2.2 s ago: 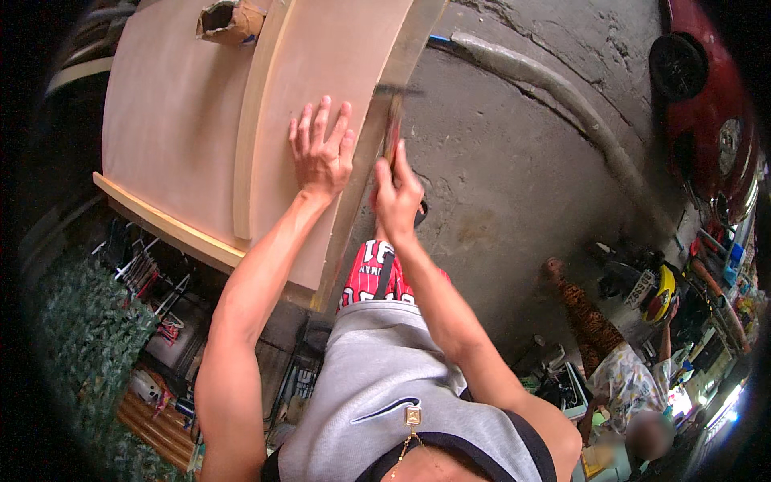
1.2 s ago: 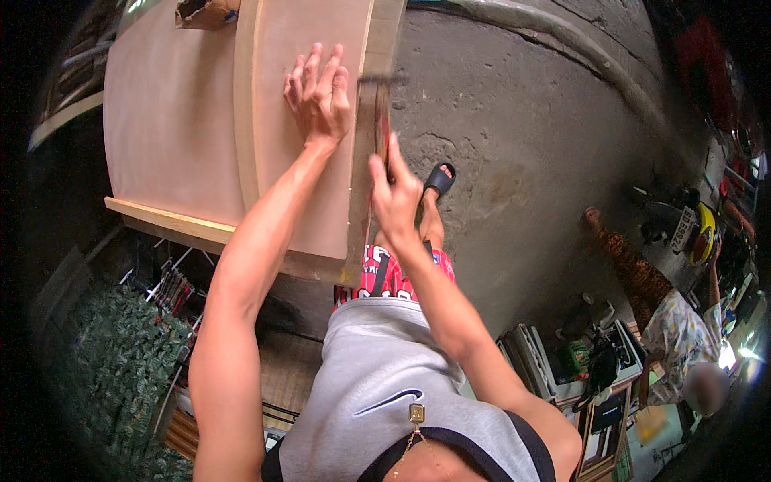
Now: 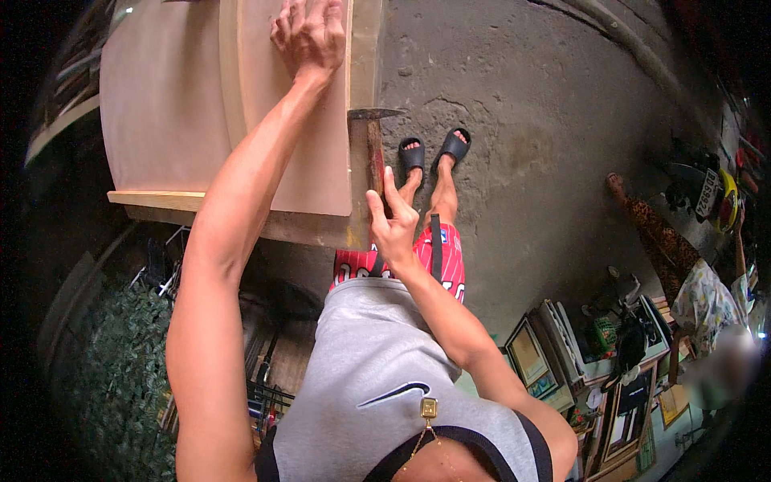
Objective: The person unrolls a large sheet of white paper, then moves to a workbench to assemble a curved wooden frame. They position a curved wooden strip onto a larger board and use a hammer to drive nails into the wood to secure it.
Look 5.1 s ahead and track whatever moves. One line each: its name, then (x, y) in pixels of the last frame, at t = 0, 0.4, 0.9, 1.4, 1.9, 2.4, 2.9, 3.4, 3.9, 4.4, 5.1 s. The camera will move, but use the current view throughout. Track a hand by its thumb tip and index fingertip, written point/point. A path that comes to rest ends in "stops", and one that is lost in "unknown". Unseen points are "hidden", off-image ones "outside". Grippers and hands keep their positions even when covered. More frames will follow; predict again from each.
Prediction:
wooden-handled hammer: (376, 151) (376, 206) (379, 229) outside outside outside outside outside outside outside outside
left hand: (331, 8)/outside (334, 3)/outside (342, 6)/outside (356, 32)/outside (365, 40)/(336, 2) (377, 35)/(347, 1) (381, 40)/(349, 3) (383, 52)/(352, 13) (384, 45)/(351, 6) (376, 39)/(343, 2) outside
right hand: (374, 202)/(391, 174) (374, 238)/(390, 212) (379, 263)/(393, 235) (513, 58)/(524, 41) outside outside outside outside outside outside outside

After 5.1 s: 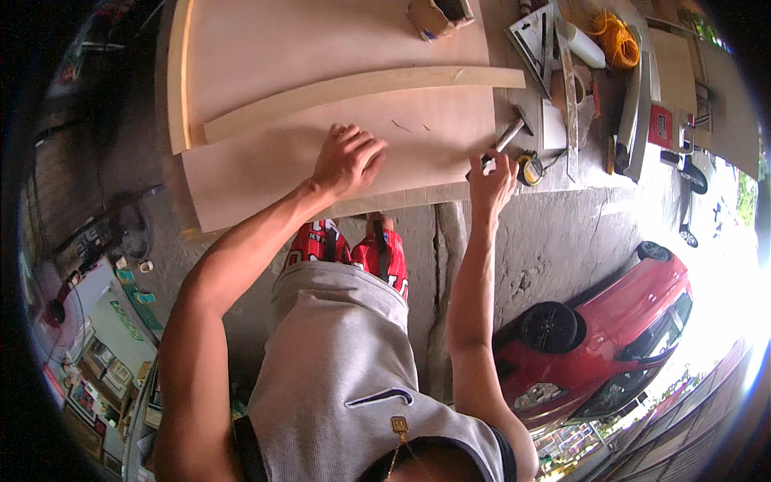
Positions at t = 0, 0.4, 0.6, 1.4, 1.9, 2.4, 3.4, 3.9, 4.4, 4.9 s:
wooden-handled hammer: (508, 136) (520, 175) (490, 215) (489, 233) (502, 236) (500, 222) (507, 210) (518, 223) (513, 220) (489, 209)
small metal nail: (400, 125) (402, 128) (402, 130) (449, 157) (477, 175) stops
left hand: (378, 159)/(380, 149) (405, 128)/(411, 118) (399, 133)/(403, 123) (423, 131)/(423, 128) (469, 169)/(467, 169) (463, 169)/(458, 166) (462, 175)/(461, 171) (463, 174)/(466, 170) (448, 168)/(455, 161) (428, 161)/(436, 154)
right hand: (477, 161)/(489, 156) (488, 200)/(503, 189) (452, 246)/(452, 244) (454, 262)/(457, 261) (461, 263)/(465, 262) (463, 251)/(470, 246) (474, 243)/(493, 220) (486, 243)/(510, 222) (485, 246)/(504, 229) (477, 241)/(490, 225)

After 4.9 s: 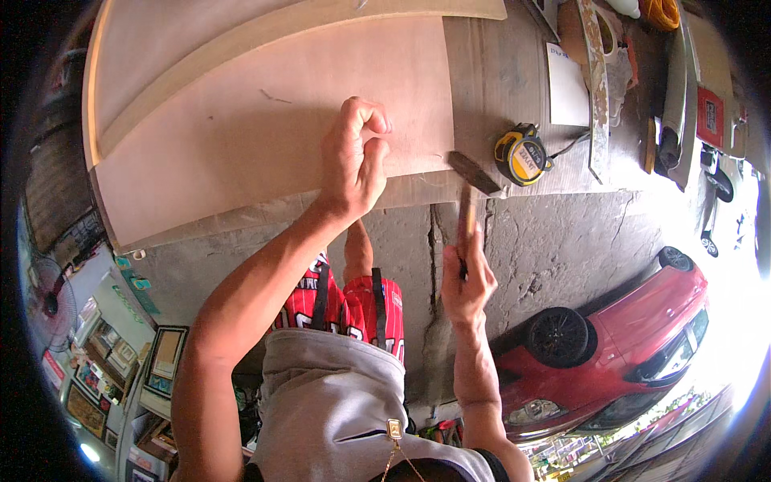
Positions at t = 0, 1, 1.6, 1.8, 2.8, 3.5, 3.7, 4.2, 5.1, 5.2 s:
wooden-handled hammer: (467, 214) (462, 214) (467, 202) (457, 205) (447, 202) (466, 200) (474, 201) (449, 173) (382, 164) (372, 163)
small open cardboard nail box: hidden hidden hidden hidden hidden outside outside outside (437, 41) (440, 60)
small metal nail: hidden hidden hidden (308, 66) (349, 61) (340, 59) stops
left hand: (371, 139)/(376, 129) (383, 145)/(386, 130) (386, 142)/(390, 125) (392, 144)/(393, 126) (345, 73)/(340, 61) (341, 64)/(339, 58) (322, 54)/(317, 51) (324, 63)/(321, 55) (401, 108)/(402, 63) (400, 108)/(409, 48)
right hand: (456, 257)/(477, 235) (464, 271)/(464, 267) (467, 250)/(487, 227) (458, 247)/(480, 218) (417, 247)/(455, 215) (429, 243)/(470, 214) (435, 244)/(476, 217) (423, 225)/(455, 189) (510, 76)/(446, 38) (508, 74)/(450, 35)

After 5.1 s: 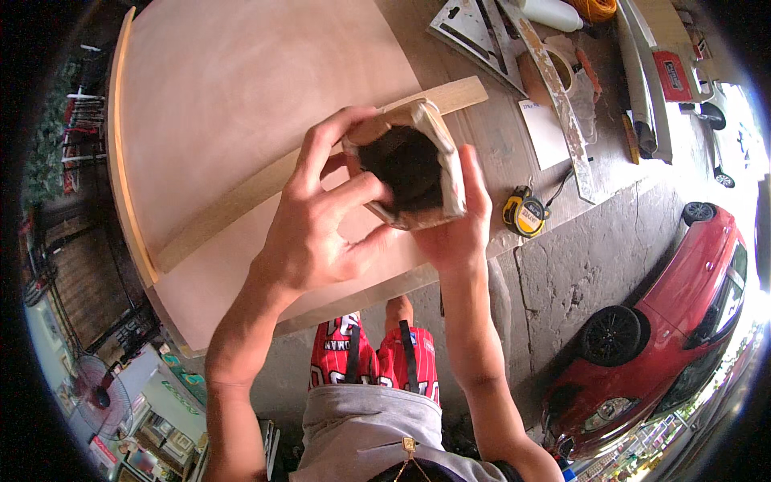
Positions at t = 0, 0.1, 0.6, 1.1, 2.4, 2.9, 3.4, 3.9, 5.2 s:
wooden-handled hammer: (389, 257) (381, 259) (334, 268) stops
small open cardboard nail box: (406, 165) (414, 171) (537, 176) (531, 189) (539, 241) (619, 202) (572, 192) (535, 174) (528, 173)
small white card with blue writing: (545, 134) (545, 134) (545, 134) (545, 134) (545, 134) (522, 134) (495, 139) (478, 164) (474, 156)
left hand: (393, 229)/(385, 193) (392, 234)/(385, 185) (371, 186)/(367, 178) (382, 198)/(380, 196) (471, 154)/(475, 149) (477, 151)/(484, 141) (460, 177)/(467, 165) (447, 135)/(437, 128) (448, 142)/(438, 132)
right hand: (477, 157)/(415, 134) (476, 154)/(418, 134) (574, 182)/(548, 147) (568, 185)/(538, 158) (556, 225)/(532, 207) (603, 199)/(584, 172) (591, 212)/(559, 188) (558, 179)/(548, 162) (556, 178)/(563, 154)

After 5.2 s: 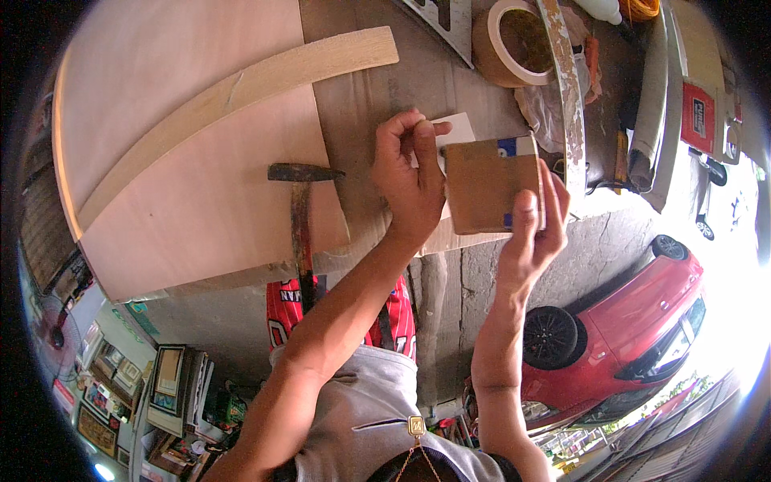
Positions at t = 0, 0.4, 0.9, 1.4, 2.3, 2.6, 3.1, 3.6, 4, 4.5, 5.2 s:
small open cardboard nail box: (494, 186) (495, 178) (485, 179) (474, 180) (481, 183) (518, 198) (518, 189) (512, 193) (516, 183) (509, 186) (472, 190)
small white card with blue writing: (448, 151) (448, 161) (450, 164) (446, 165) (447, 167) (449, 167) (440, 166) stops
left hand: (427, 130)/(420, 117) (425, 128)/(419, 117) (419, 132)/(414, 121) (416, 131)/(411, 122) (410, 130)/(404, 120) (417, 133)/(411, 121) (501, 198)/(509, 187) (485, 162)/(489, 131) (477, 149)/(485, 130) (454, 147)/(466, 132) (423, 185)/(433, 126)
right hand: (525, 190)/(542, 166) (521, 183)/(542, 161) (526, 187)/(550, 164) (516, 192)/(549, 163) (543, 199)/(548, 166) (586, 214)/(560, 190) (575, 211)/(550, 167) (568, 215)/(538, 179) (577, 210)/(544, 179) (564, 208)/(557, 176) (515, 223)/(546, 174)

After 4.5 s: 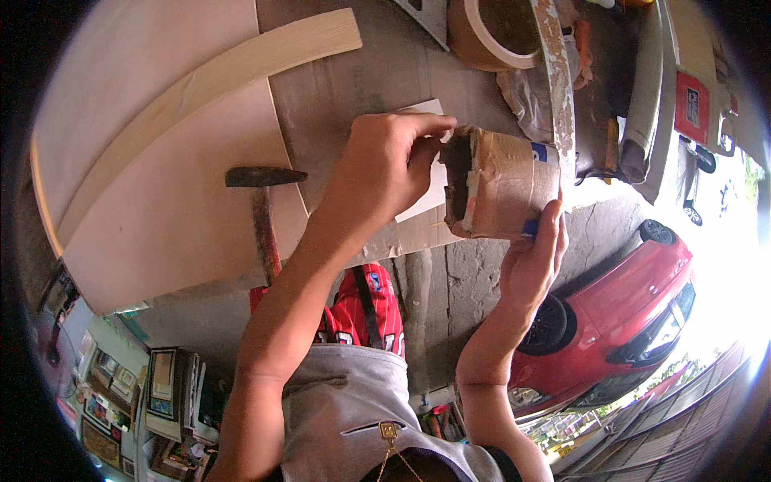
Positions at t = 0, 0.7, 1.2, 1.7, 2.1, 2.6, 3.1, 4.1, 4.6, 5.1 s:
wooden-handled hammer: (263, 229) (263, 229) (263, 229) (263, 229) (263, 229) (263, 229) (263, 229) (263, 229) (263, 229) (456, 261)
small open cardboard nail box: (500, 183) (463, 190) (441, 191) (439, 197) (454, 196) (496, 197) (523, 172) (551, 188) stops
left hand: (436, 137)/(449, 121) (403, 179)/(412, 115) (433, 199)/(403, 114) (433, 197)/(401, 113) (435, 196)/(402, 114) (439, 204)/(402, 111) (404, 216)/(393, 115) (428, 147)/(439, 143) (249, 238)/(248, 231) (292, 230)/(286, 220)
right hand: (557, 202)/(548, 166) (504, 220)/(537, 165) (496, 218)/(532, 156) (503, 220)/(536, 158) (499, 225)/(534, 161) (564, 216)/(540, 181) (556, 182)/(516, 147) (562, 235)/(532, 206) (359, 286)/(382, 249) (435, 270)/(451, 254)

